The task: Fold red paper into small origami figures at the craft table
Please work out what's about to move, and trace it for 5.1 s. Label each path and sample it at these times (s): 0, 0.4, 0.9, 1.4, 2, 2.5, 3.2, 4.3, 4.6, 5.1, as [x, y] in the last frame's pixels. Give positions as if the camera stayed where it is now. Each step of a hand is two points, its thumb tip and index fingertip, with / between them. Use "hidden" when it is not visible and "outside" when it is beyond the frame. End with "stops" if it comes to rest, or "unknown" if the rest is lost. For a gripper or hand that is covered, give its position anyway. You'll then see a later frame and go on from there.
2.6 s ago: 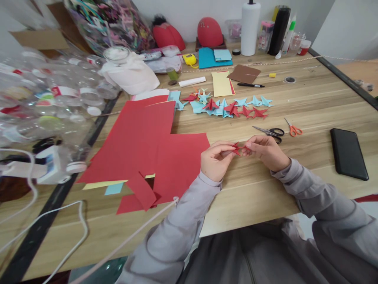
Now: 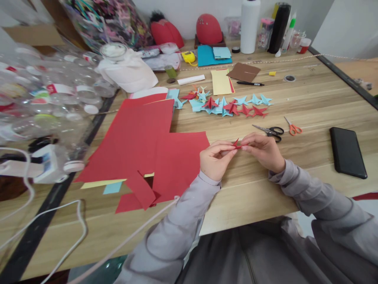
black-handled scissors: [270, 131] [270, 131] [270, 131] [270, 131] [270, 131] [270, 131] [270, 131] [267, 130] [271, 132] [257, 157]
left hand: [238, 150]/[236, 149] [239, 151]/[237, 149] [236, 149]/[234, 147] [236, 150]/[236, 149] [231, 146]/[231, 146] [239, 152]/[227, 138] [234, 152]/[242, 149] [240, 149]/[240, 147] stops
right hand: [241, 148]/[240, 146] [241, 148]/[244, 151] [241, 150]/[244, 133] [243, 145]/[242, 135] [249, 139]/[251, 138] [243, 148]/[239, 148] [245, 152]/[238, 153] [269, 131]/[266, 130] [277, 136]/[273, 134] [262, 162]/[255, 159]

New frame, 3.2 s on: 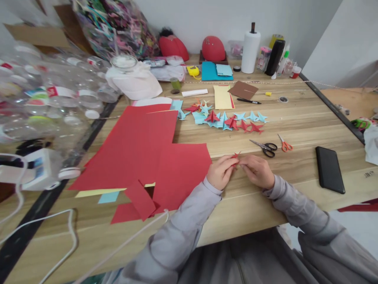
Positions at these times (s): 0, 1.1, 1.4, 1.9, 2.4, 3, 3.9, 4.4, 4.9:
black-handled scissors: [265, 147] [263, 147] [266, 147] [255, 174] [247, 188] [246, 189] [247, 191] stops
right hand: [243, 166]/[236, 167] [264, 147]/[262, 145] [271, 151]/[267, 149] [258, 177]/[252, 173] [250, 191]/[239, 189] [249, 192]/[240, 189] [250, 193]/[241, 192] stops

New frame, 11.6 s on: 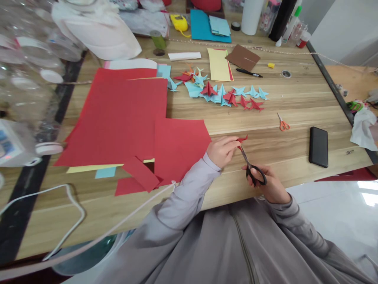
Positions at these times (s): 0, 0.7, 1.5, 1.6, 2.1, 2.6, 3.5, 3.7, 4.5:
small red origami figure: [240, 142] [240, 141] [237, 139] [234, 136] [234, 139] [233, 138] [233, 143] stops
black-handled scissors: [250, 166] [250, 167] [250, 168] [255, 166] [271, 135] stops
left hand: [235, 146]/[241, 145] [235, 145]/[240, 145] [234, 143]/[238, 143] [233, 141]/[234, 139] [238, 140]/[230, 137] [241, 143]/[233, 137] [242, 141]/[239, 140] [241, 142]/[237, 141] [239, 143]/[237, 143]
right hand: [250, 168]/[243, 170] [250, 169]/[241, 170] [248, 172]/[244, 168] [251, 169]/[252, 161] [273, 138]/[271, 139] [237, 138]/[235, 139] [238, 138]/[239, 140] stops

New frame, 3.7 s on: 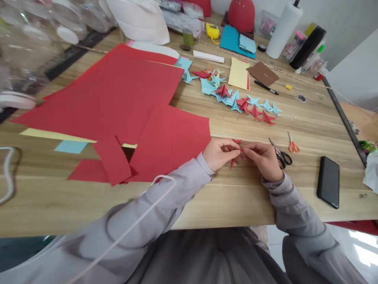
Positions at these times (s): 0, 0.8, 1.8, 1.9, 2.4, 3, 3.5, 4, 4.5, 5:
left hand: [246, 153]/[241, 151] [243, 153]/[241, 154] [240, 151]/[242, 154] [241, 151]/[241, 154] [241, 153]/[241, 157] [240, 153]/[242, 157] [241, 152]/[242, 157] [241, 153]/[245, 157] [242, 153]/[244, 158] [241, 155]/[240, 161]
right hand: [243, 149]/[242, 154] [243, 149]/[243, 153] [243, 154]/[238, 154] [244, 155]/[238, 154] [245, 155]/[240, 155] [244, 154]/[241, 156] [243, 160]/[238, 160] [244, 152]/[244, 157] [244, 153]/[244, 156] [241, 154]/[242, 157]

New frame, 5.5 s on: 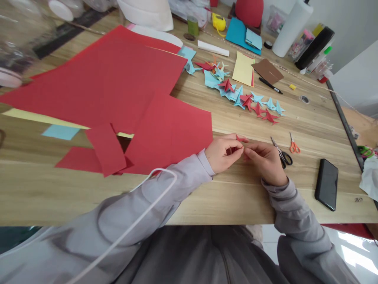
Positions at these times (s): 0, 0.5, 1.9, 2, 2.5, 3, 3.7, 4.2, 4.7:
small red origami figure: [238, 145] [237, 145] [234, 148] [235, 148] [237, 150] [237, 152] [236, 150] [235, 151] [238, 153]
left hand: [244, 150]/[242, 158] [243, 148]/[242, 156] [242, 149]/[245, 152] [242, 148]/[245, 150] [243, 152]/[245, 151] [244, 154]/[245, 155] [243, 152]/[244, 151] [242, 153]/[243, 153] [245, 152]/[245, 156]

